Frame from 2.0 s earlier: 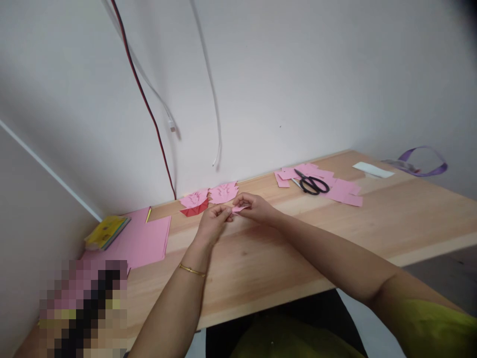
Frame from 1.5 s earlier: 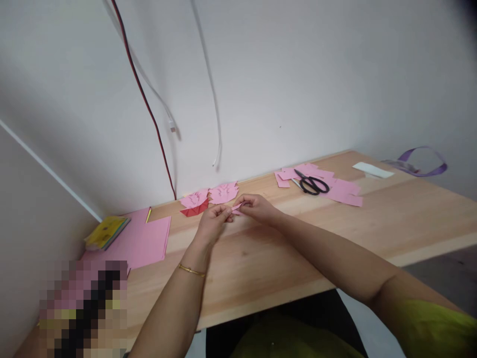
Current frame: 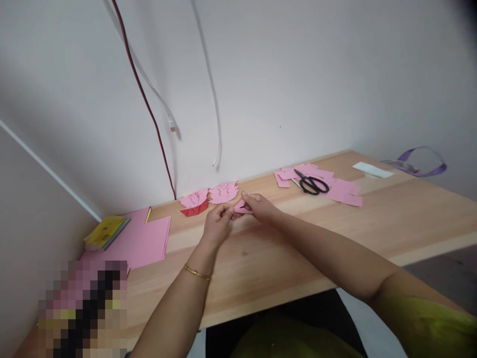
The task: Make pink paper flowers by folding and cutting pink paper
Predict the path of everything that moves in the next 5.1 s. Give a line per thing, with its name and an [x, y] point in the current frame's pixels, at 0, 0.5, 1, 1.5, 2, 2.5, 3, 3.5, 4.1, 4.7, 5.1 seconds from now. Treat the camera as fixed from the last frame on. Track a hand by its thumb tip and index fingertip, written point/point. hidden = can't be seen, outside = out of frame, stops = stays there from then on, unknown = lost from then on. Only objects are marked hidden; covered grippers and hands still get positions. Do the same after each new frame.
right hand: [240, 193]/[239, 211] [235, 206]/[233, 210] [237, 202]/[236, 209] [235, 208]/[239, 212] [234, 213]/[235, 208] [236, 212]/[236, 213] [235, 210]/[238, 210] [236, 202]/[240, 216] [234, 210]/[236, 209] [235, 207]/[237, 211] [237, 203]/[239, 211]

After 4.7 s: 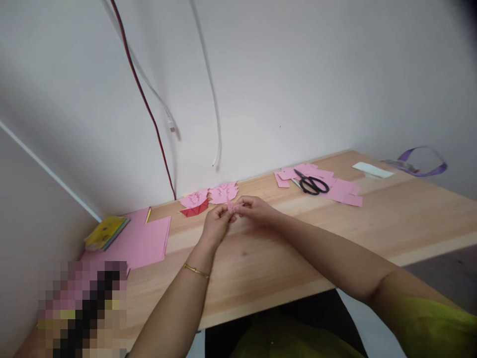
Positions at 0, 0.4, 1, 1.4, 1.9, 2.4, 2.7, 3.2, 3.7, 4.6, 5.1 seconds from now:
right hand: [235, 207]/[236, 211] [237, 203]/[238, 211] [237, 199]/[237, 212] [234, 207]/[235, 211] [233, 211]/[234, 211] [234, 208]/[236, 215] [235, 204]/[235, 214] [234, 213]/[237, 214] [240, 197]/[241, 204] [238, 202]/[239, 212] [234, 209]/[234, 211]

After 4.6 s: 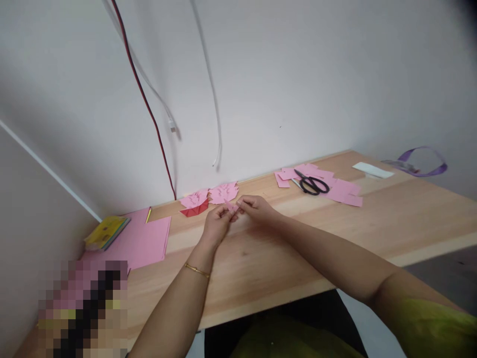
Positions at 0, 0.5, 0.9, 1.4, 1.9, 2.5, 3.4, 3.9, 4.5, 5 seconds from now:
right hand: [238, 202]/[239, 212] [235, 209]/[234, 211] stops

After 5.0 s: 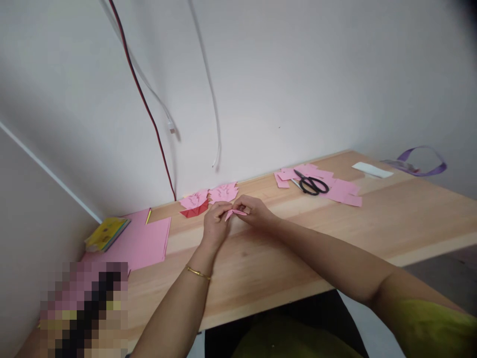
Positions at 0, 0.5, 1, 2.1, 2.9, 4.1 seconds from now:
left hand: [232, 210]/[236, 208] [233, 211]/[237, 209] [238, 211]/[237, 215] [240, 212]/[238, 215] [241, 212]/[238, 215] [240, 214]/[237, 219]

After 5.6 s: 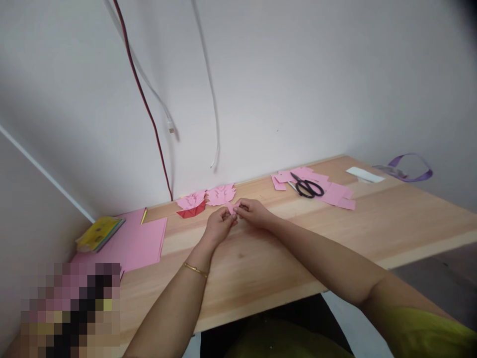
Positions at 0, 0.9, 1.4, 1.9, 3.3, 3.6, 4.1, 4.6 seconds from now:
small folded pink paper: [232, 209] [231, 209] [234, 214] [231, 210] [239, 212] [232, 209] [230, 209] [220, 202]
left hand: [239, 215]/[236, 217] [239, 215]/[235, 216] [229, 213]/[232, 212] [236, 214]/[233, 215] [237, 217]/[237, 222] [235, 212]/[233, 215] [233, 210]/[228, 215] [225, 208]/[219, 213]
right hand: [235, 209]/[236, 213] [234, 212]/[234, 213] [231, 214]/[232, 213] [233, 212]/[233, 213] [238, 198]/[237, 212] [233, 210]/[233, 211] [237, 199]/[235, 209] [232, 193]/[228, 200]

